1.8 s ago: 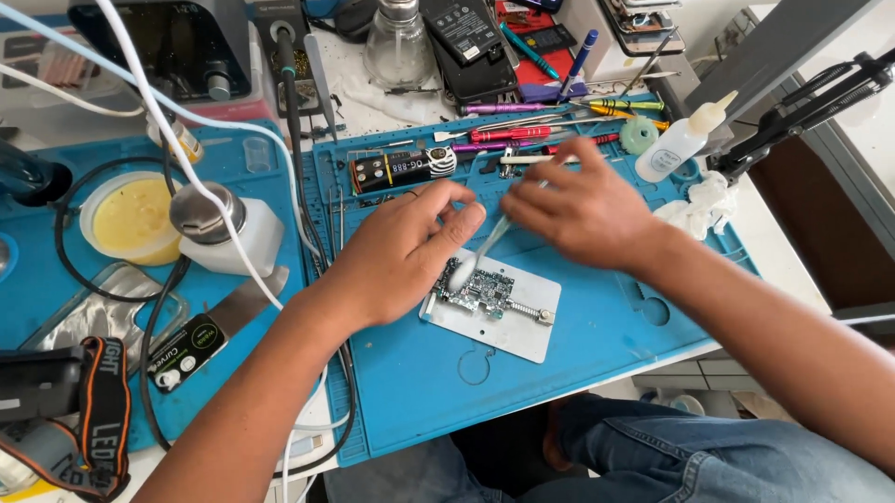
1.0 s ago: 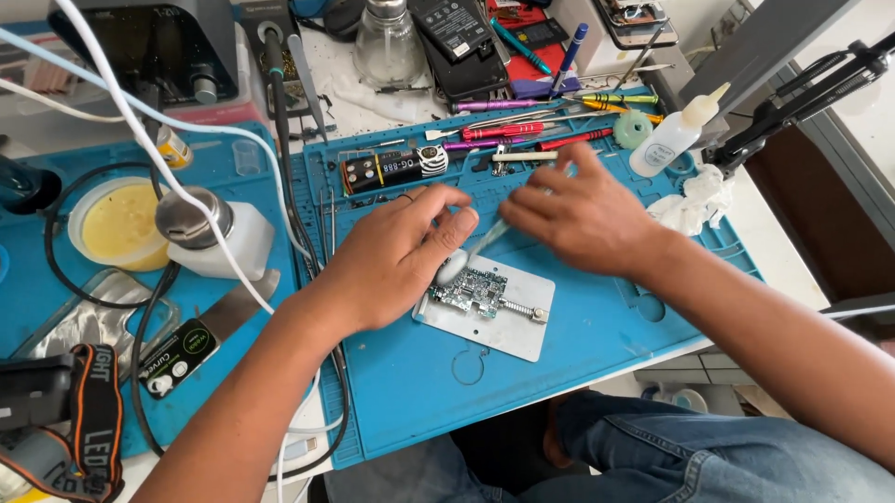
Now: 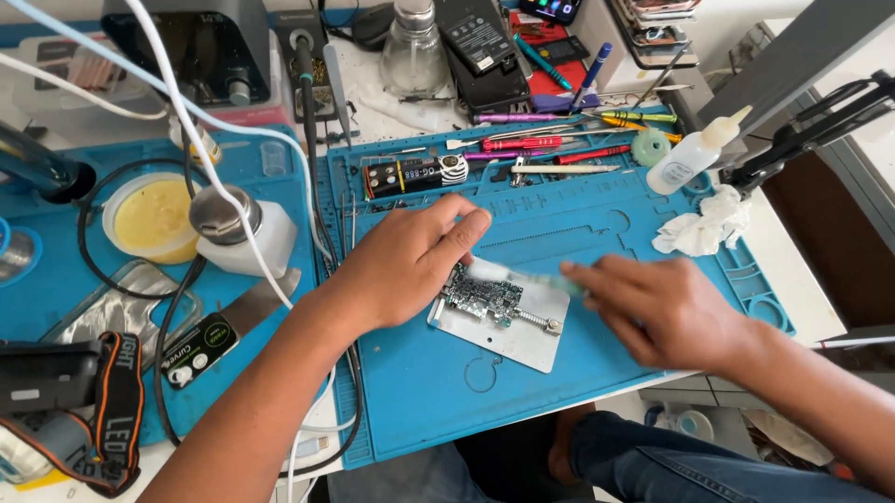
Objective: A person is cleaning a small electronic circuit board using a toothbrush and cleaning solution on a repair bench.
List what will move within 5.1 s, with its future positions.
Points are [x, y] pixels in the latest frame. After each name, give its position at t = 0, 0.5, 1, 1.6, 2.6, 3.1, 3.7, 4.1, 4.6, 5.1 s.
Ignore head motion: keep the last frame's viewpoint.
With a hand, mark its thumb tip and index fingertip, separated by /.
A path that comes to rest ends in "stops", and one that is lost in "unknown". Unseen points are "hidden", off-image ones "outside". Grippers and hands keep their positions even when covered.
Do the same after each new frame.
green and white toothbrush: [545, 282] [551, 279] [548, 286] [533, 316] [532, 296] [578, 255] [618, 230] [676, 217] [675, 343] [522, 395]
circuit board in metal holder: [499, 312] [502, 308] [500, 312] [504, 311] [500, 312] [498, 315] [510, 304] [509, 315] [506, 322] [511, 331]
left hand: [482, 221]/[483, 239] [485, 220]/[490, 250] [486, 224]/[493, 249] [488, 227]/[509, 233] [473, 236]/[487, 229] [465, 360]/[500, 217] [497, 340]/[512, 249] [494, 370]/[505, 274] [482, 362]/[499, 297] [505, 379]/[499, 316]
right hand: [595, 305]/[566, 272] [599, 308]/[564, 277] [598, 306]/[562, 280] [588, 329]/[545, 304] [588, 323]/[547, 294] [617, 289]/[600, 249] [644, 268]/[636, 224] [706, 259]/[704, 213] [753, 428]/[723, 350] [544, 453]/[541, 394]

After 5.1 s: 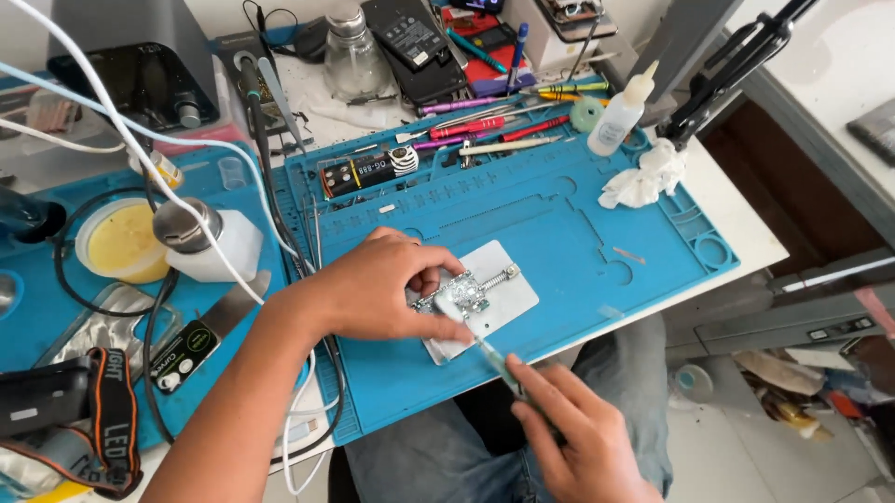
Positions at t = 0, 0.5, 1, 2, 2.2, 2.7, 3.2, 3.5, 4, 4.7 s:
green and white toothbrush: [492, 358] [473, 353] [487, 359] [508, 352] [490, 363] [585, 352] [599, 340] [556, 249] [503, 240] [511, 238]
circuit board in metal holder: [473, 299] [468, 304] [468, 305] [454, 328] [454, 329] [457, 329] [456, 275] [450, 255] [452, 266] [464, 275]
left hand: [469, 341]/[463, 289] [445, 237]/[456, 294] [447, 239]/[456, 295] [457, 254]/[447, 316] [457, 255]/[449, 316] [408, 408]/[467, 311] [452, 348]/[452, 260] [473, 320]/[434, 238] [471, 350]/[428, 264] [473, 351]/[475, 222]
right hand: [519, 407]/[510, 354] [504, 414]/[490, 355] [522, 418]/[501, 358] [540, 404]/[525, 354] [526, 416]/[506, 367] [601, 394]/[599, 348] [619, 383]/[616, 332] [595, 260]/[571, 242] [572, 252]/[519, 219] [581, 235]/[526, 216]

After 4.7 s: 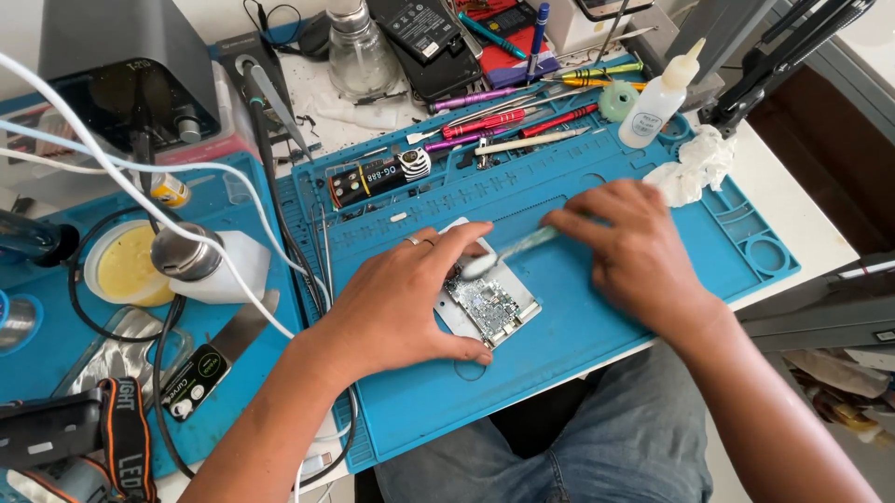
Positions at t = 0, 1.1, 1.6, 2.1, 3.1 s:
green and white toothbrush: [531, 240] [509, 245] [517, 220] [517, 213] [522, 228]
white squeeze bottle with nozzle: [656, 106] [656, 106] [656, 106] [656, 106] [680, 111]
left hand: [491, 369]/[491, 228] [508, 350]/[484, 217] [497, 344]/[480, 214] stops
right hand: [611, 236]/[549, 217] [580, 239]/[516, 225] [581, 217]/[520, 205] [587, 207]/[522, 190] [576, 186]/[524, 202]

